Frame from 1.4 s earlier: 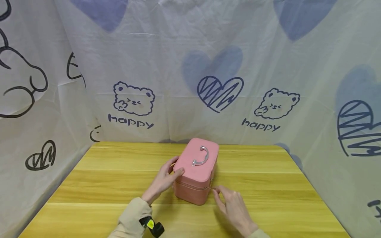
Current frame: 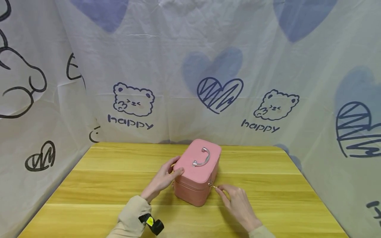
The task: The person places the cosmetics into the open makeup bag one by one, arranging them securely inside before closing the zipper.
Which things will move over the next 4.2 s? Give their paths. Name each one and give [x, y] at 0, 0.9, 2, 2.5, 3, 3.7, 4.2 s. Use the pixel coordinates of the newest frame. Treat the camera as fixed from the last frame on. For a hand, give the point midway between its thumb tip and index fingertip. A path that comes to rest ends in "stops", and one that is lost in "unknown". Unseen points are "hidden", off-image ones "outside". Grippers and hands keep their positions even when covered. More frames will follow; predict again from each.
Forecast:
left hand: [182, 160] [182, 162] [177, 157] [173, 154] [173, 156] [172, 163] unknown
right hand: [214, 186] [209, 177] [214, 170] [217, 167] [221, 167] [222, 164] unknown

